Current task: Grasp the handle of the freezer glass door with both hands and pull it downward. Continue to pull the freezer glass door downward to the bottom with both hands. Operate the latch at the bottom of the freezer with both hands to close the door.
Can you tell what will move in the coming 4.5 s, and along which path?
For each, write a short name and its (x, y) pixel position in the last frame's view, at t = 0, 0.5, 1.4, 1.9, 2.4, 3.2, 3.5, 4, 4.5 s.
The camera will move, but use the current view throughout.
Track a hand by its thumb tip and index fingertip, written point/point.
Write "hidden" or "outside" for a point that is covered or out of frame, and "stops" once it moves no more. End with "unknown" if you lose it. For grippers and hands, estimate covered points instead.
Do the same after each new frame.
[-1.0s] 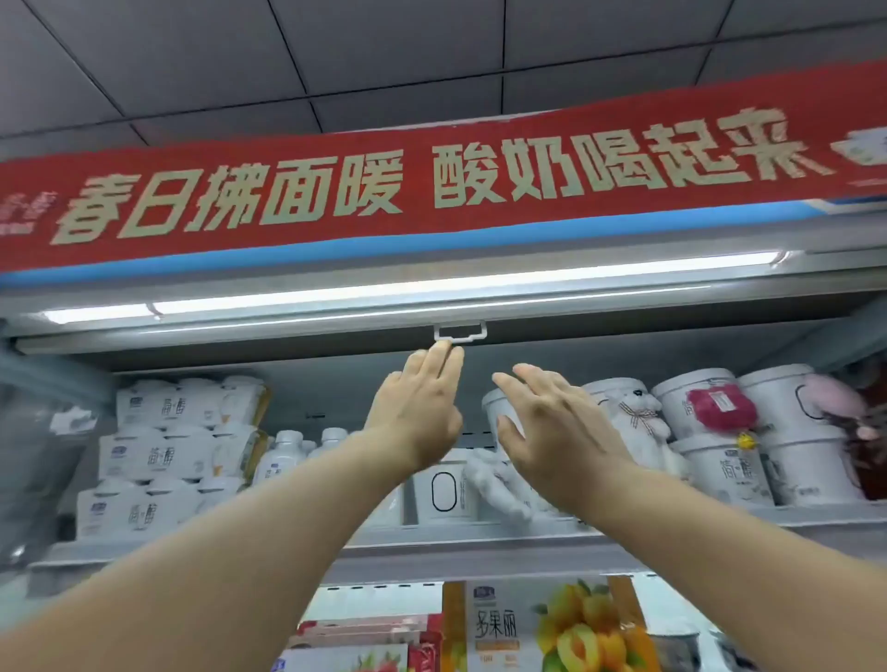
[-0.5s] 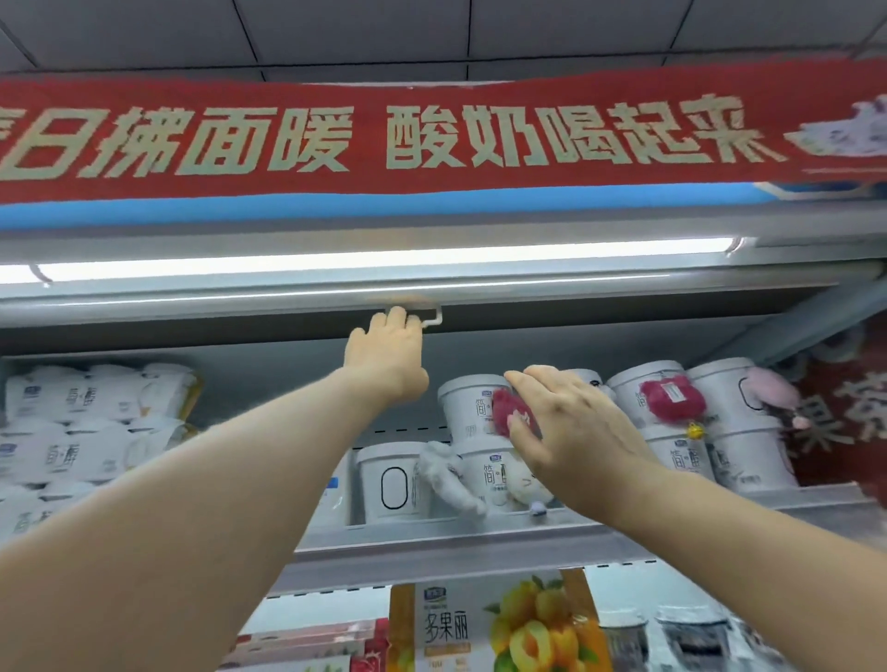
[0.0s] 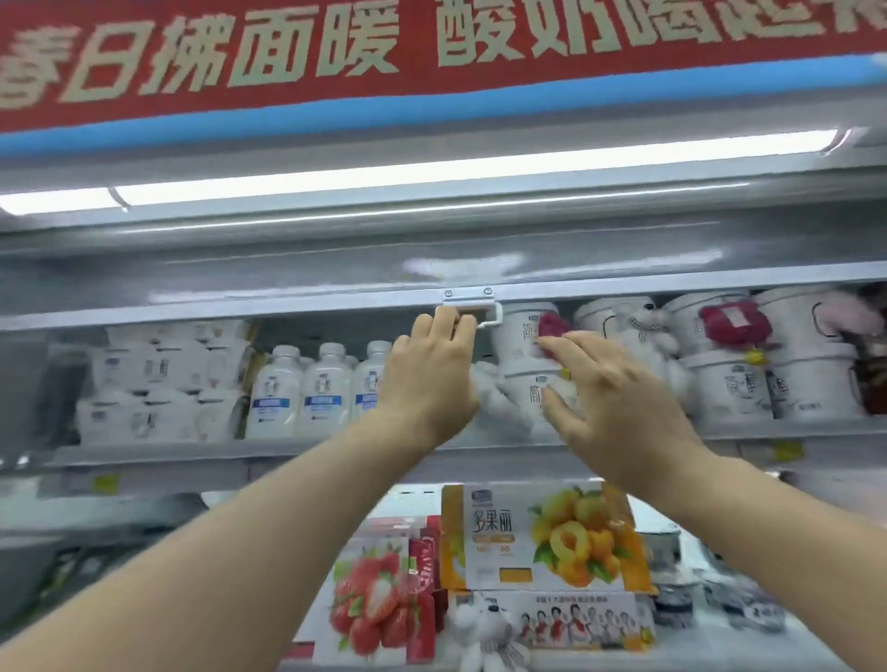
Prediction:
translucent pull-down freezer cover with white handle: (464, 263) (487, 377) outside hidden hidden hidden hidden hidden hidden
left hand: (455, 372)/(469, 321) (449, 618)/(475, 540) unknown
right hand: (545, 388)/(541, 349) (595, 599)/(581, 558) unknown

